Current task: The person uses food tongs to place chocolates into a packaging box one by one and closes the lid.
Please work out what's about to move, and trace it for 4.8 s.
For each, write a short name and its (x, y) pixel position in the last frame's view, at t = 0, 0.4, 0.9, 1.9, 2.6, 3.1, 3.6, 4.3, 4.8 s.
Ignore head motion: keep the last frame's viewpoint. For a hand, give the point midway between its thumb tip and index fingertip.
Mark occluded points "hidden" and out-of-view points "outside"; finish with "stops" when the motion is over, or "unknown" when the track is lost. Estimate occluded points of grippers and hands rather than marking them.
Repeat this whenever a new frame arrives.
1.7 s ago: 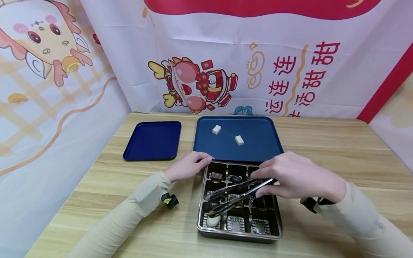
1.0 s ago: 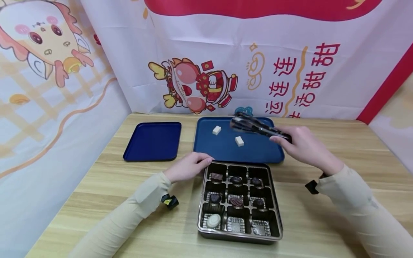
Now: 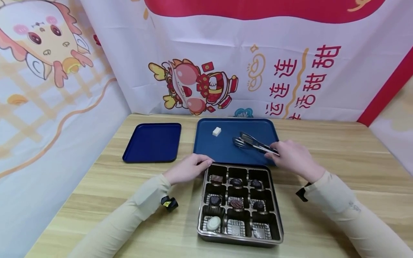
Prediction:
metal food tongs: (258, 145) (258, 145) (267, 137) (284, 141) (277, 144) (273, 145) (272, 145) (262, 147) (263, 147)
white rectangular chocolate: (243, 144) (243, 144) (243, 144) (243, 144) (253, 145) hidden hidden hidden hidden
right hand: (264, 154) (266, 154) (277, 148) (293, 150) (288, 150) (286, 155) (284, 156) (274, 157) (276, 158)

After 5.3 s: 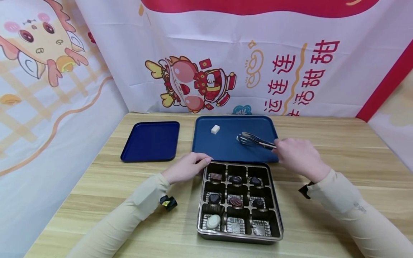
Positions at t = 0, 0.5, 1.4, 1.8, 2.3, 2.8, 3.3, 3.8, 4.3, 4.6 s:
metal food tongs: (259, 142) (260, 141) (263, 139) (263, 142) (268, 135) (271, 165) (264, 198) (264, 208) (265, 206) (268, 205)
white rectangular chocolate: (240, 138) (240, 139) (244, 139) (245, 143) (244, 134) (240, 169) (236, 206) (239, 216) (241, 221) (241, 221)
right hand: (274, 153) (275, 149) (278, 147) (279, 148) (284, 143) (287, 166) (287, 197) (286, 209) (287, 207) (292, 206)

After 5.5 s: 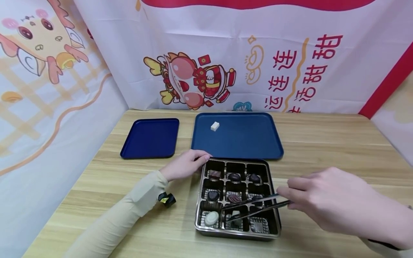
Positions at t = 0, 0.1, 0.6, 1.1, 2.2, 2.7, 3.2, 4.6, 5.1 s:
metal food tongs: (257, 206) (261, 200) (267, 206) (257, 203) (262, 172) (265, 132) (246, 119) (229, 121) (238, 120)
right hand: (283, 198) (284, 197) (292, 196) (279, 192) (282, 169) (275, 135) (256, 119) (238, 123) (249, 124)

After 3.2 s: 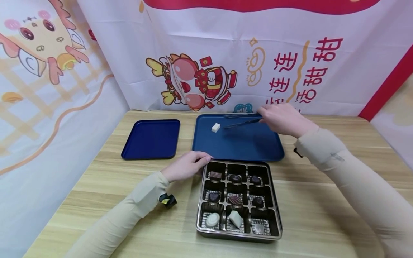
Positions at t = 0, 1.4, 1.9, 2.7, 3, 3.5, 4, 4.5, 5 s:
metal food tongs: (247, 120) (230, 122) (239, 121) (269, 124) (280, 134) (294, 174) (298, 205) (296, 214) (297, 211)
white rectangular chocolate: (216, 128) (215, 126) (222, 125) (243, 124) (250, 134) (253, 175) (257, 209) (260, 218) (261, 224)
right hand: (257, 120) (239, 124) (250, 125) (285, 131) (300, 144) (312, 179) (318, 206) (317, 217) (314, 210)

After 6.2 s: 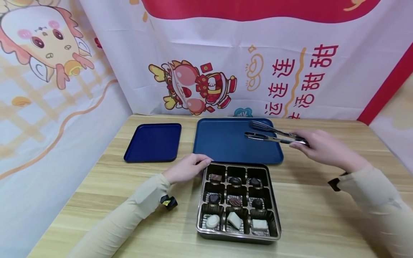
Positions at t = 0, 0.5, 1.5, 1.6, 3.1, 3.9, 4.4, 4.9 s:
metal food tongs: (276, 134) (258, 126) (251, 131) stops
dark blue square box lid: (154, 142) (154, 142) (154, 142) (154, 142) (154, 135) (198, 113) (237, 123) (253, 111)
left hand: (209, 161) (209, 161) (169, 130) (160, 127) (123, 135) (168, 111) (202, 117) (212, 108)
right hand: (285, 142) (262, 130) (282, 120) (286, 120) (285, 127) (280, 112) (268, 116) (282, 109)

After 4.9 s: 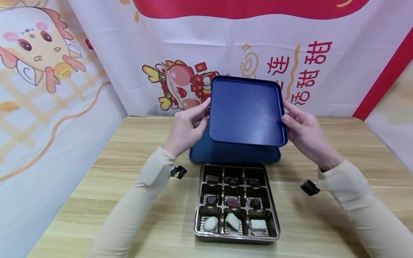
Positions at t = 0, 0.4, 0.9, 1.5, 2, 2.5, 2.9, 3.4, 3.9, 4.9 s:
dark blue square box lid: (248, 110) (246, 116) (249, 105) (243, 135) (237, 168) (236, 185) (236, 195) stops
left hand: (206, 108) (205, 111) (208, 110) (206, 111) (206, 140) (204, 157) (206, 164) (205, 167) (202, 164) (203, 164)
right hand: (278, 108) (277, 108) (275, 112) (272, 113) (256, 142) (253, 162) (255, 169) (255, 170) (252, 166) (253, 161)

